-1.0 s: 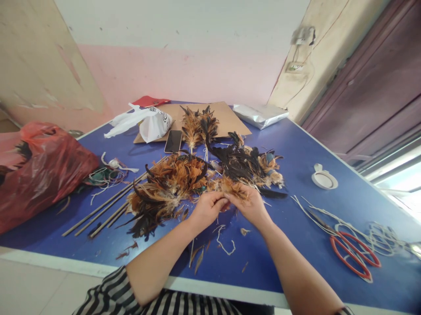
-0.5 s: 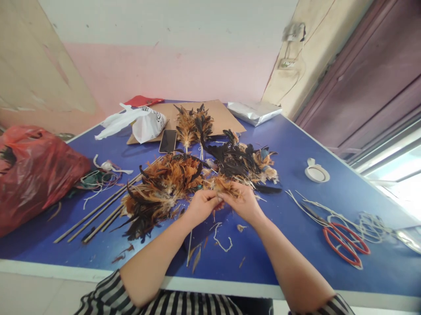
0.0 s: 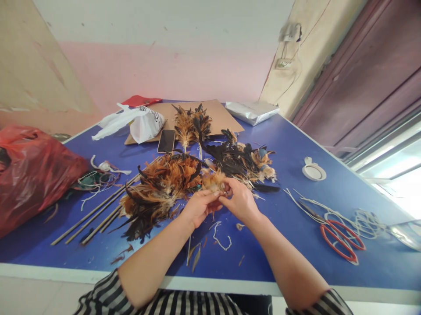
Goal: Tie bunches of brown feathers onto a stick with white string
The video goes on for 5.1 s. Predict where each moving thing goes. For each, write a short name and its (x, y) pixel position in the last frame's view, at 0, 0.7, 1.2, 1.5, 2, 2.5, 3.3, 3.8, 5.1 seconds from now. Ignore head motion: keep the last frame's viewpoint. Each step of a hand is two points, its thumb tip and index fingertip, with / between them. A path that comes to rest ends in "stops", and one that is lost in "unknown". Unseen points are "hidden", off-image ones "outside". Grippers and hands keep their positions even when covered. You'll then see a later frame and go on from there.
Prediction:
small bunch of light brown feathers: (214, 184) (202, 174) (213, 179) (224, 193) (238, 211) (219, 186) (220, 190) (240, 206) hidden
short piece of white string: hidden hidden hidden hidden (270, 200) (235, 198) hidden hidden hidden
left hand: (220, 194)/(223, 194) (211, 184)/(214, 183) (220, 194)/(224, 194) (230, 208)/(232, 210) (237, 224)/(237, 228) (224, 200)/(228, 200) (231, 207)/(228, 214) (234, 212)/(233, 221) (229, 211)/(228, 218)
right hand: (223, 197)/(221, 183) (227, 218)/(222, 222) (228, 221)/(226, 224) (238, 213)/(236, 217) (287, 190)/(284, 190) (248, 186)/(249, 188) (232, 197)/(232, 200) (222, 196)/(224, 195) (226, 204)/(224, 208)

